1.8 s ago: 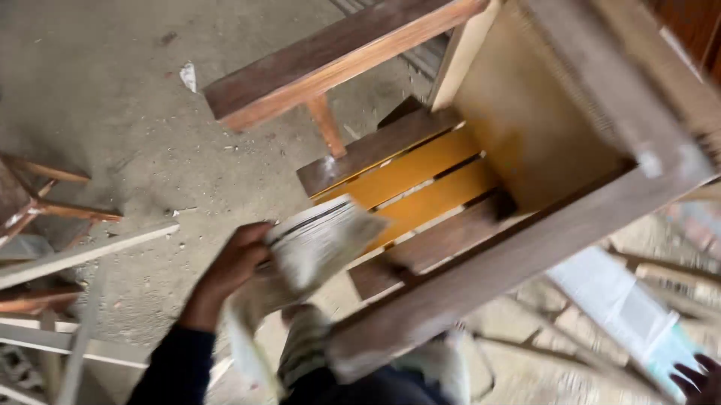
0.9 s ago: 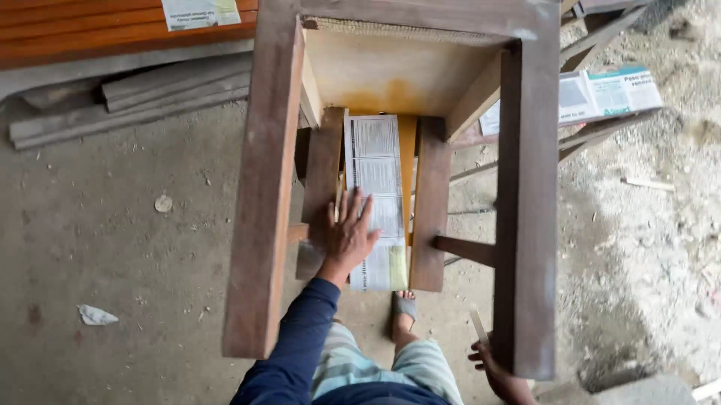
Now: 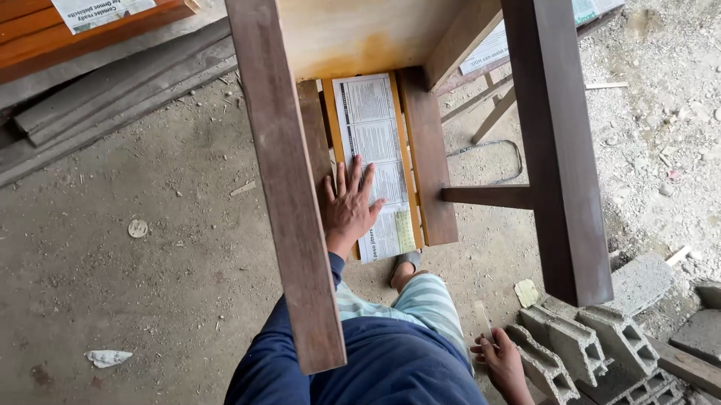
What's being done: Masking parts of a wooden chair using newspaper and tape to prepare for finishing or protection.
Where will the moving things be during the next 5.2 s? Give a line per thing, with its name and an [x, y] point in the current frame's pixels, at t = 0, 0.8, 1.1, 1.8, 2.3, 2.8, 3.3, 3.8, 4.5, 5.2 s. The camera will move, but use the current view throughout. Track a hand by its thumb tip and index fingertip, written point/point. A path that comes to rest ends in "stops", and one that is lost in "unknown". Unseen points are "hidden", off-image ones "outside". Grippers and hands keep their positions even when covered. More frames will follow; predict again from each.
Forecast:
masking tape roll: [484, 322] [487, 285] [488, 271] [419, 260] [423, 259] [421, 260] [420, 262] [421, 261] [421, 261] [451, 275]
left hand: [385, 200]/[371, 164] [383, 202]/[367, 165] [381, 214]/[370, 171] [381, 219]/[372, 176] [382, 224]/[373, 174] [385, 232]/[372, 175] [385, 232]/[372, 175] [386, 232]/[373, 174] [386, 231]/[373, 174] [397, 235]/[385, 186]
right hand: [481, 341]/[481, 338] [511, 284]/[506, 276] [486, 285]/[485, 283] [404, 259]/[407, 258] [407, 262]/[408, 264] [406, 260]/[407, 263] [406, 263]/[407, 268] [406, 265]/[406, 267] [407, 265]/[406, 266] [454, 293]/[444, 288]

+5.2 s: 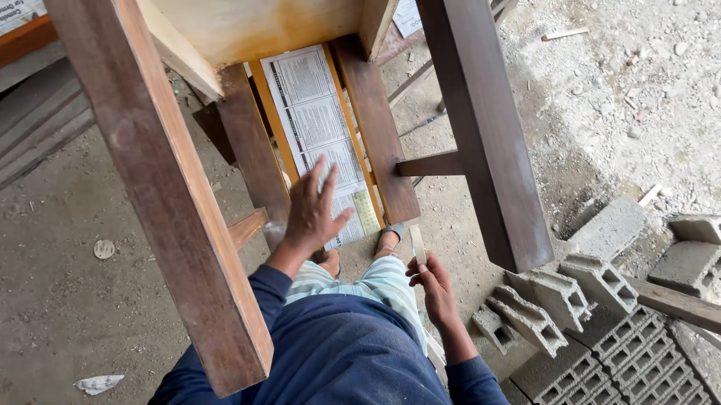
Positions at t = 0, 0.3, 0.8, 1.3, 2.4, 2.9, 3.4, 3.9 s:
masking tape roll: [418, 247] [410, 245] [402, 213] [365, 162] [368, 151] [369, 149] [369, 150] [369, 144]
left hand: [353, 214]/[331, 164] [402, 235]/[398, 222] [382, 165]/[379, 165] [313, 43]/[312, 45] [319, 44]/[319, 45] [320, 48]/[320, 44] [317, 48]/[318, 38] [323, 52]/[324, 45]
right hand: [423, 265]/[413, 262] [412, 267]/[404, 267] [397, 242]/[406, 222] [364, 187]/[368, 150] [358, 161]/[360, 137] [360, 158]/[362, 135] [359, 159]/[361, 136] [361, 155]/[365, 129]

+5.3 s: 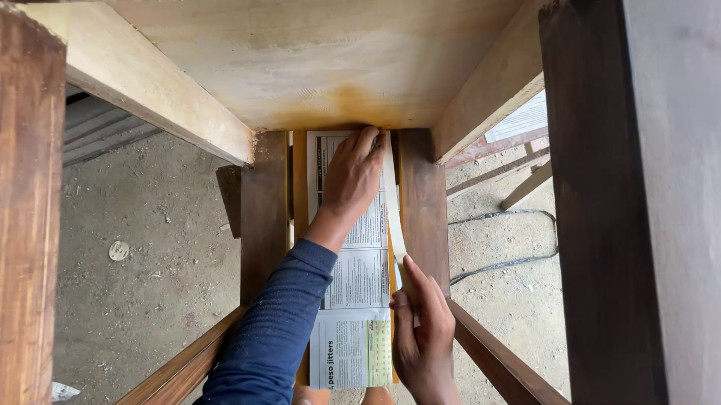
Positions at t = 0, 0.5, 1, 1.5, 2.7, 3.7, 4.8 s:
masking tape roll: [403, 283] [406, 261] [405, 273] [399, 283] [404, 265] [398, 266] [414, 270]
left hand: [371, 155]/[381, 130] [373, 160]/[381, 133] [373, 158]/[381, 134] [372, 159]/[381, 133] [375, 161]/[378, 138] [377, 160]/[378, 132] [377, 172]/[373, 136]
right hand: [402, 296]/[408, 259] [401, 287]/[407, 244] [396, 286]/[401, 246] [395, 303]/[398, 263] [395, 286]/[398, 246] [392, 283]/[395, 244] [413, 284]/[408, 245]

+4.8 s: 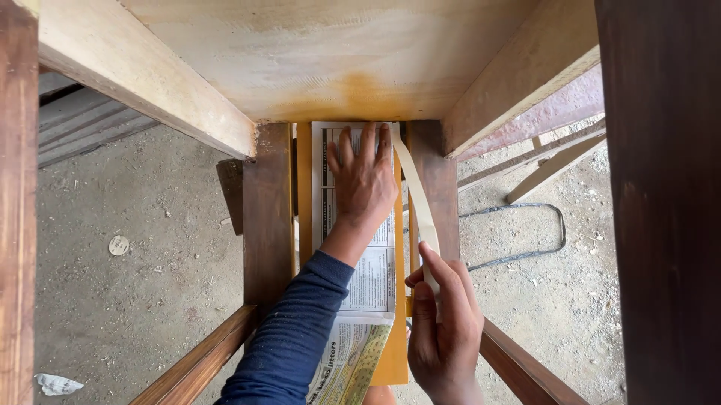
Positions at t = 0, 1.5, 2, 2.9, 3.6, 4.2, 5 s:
masking tape roll: [429, 270] [402, 276] [401, 275] [402, 279] hidden hidden hidden
left hand: [385, 164]/[382, 126] [379, 157]/[383, 122] [385, 159]/[393, 123] [397, 153]/[396, 124] [396, 159]/[393, 124] [398, 174]/[395, 125] [386, 203]/[393, 125]
right hand: [428, 285]/[422, 244] [392, 290]/[408, 255] [393, 284]/[406, 256] [400, 286]/[403, 247] [407, 296]/[402, 248] stops

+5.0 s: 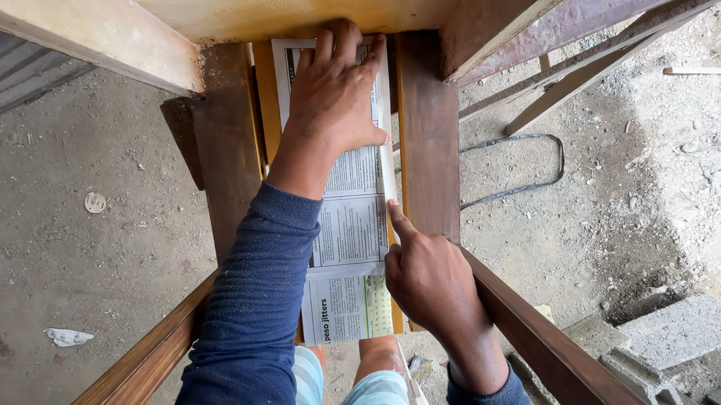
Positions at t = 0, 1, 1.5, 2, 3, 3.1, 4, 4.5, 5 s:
left hand: [372, 142]/[377, 39] [381, 145]/[380, 39] [377, 136]/[378, 45] [379, 143]/[377, 44] [394, 183]/[380, 125] [395, 185]/[382, 126] [391, 195]/[387, 121] [394, 209]/[391, 119] [390, 213]/[392, 117]
right hand: [399, 248]/[396, 198] [399, 258]/[400, 202] [394, 257]/[397, 203] [394, 258]/[397, 202] [388, 292]/[412, 240] [389, 292]/[409, 247] [394, 303]/[400, 262] [391, 316]/[403, 268] [399, 313]/[401, 266]

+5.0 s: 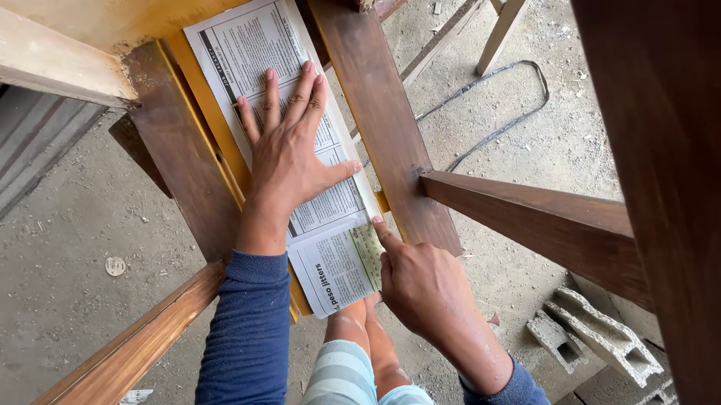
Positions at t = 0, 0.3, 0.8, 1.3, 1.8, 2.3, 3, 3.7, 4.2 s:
masking tape roll: hidden hidden hidden hidden [406, 298] [407, 312] [413, 314] [405, 311] [400, 304]
left hand: [353, 170]/[319, 75] [352, 172]/[320, 76] [353, 172]/[319, 75] [367, 191]/[318, 86] [373, 193]/[326, 108] [362, 178]/[327, 109] [377, 255]/[359, 182] [385, 282]/[354, 179] [384, 287]/[354, 179]
right hand: [385, 259]/[377, 216] [385, 258]/[379, 216] [384, 256]/[377, 217] [379, 259]/[385, 218] [405, 310]/[415, 256] [403, 323]/[402, 280] [417, 325]/[412, 289] [405, 319]/[401, 287] [399, 319]/[396, 285]

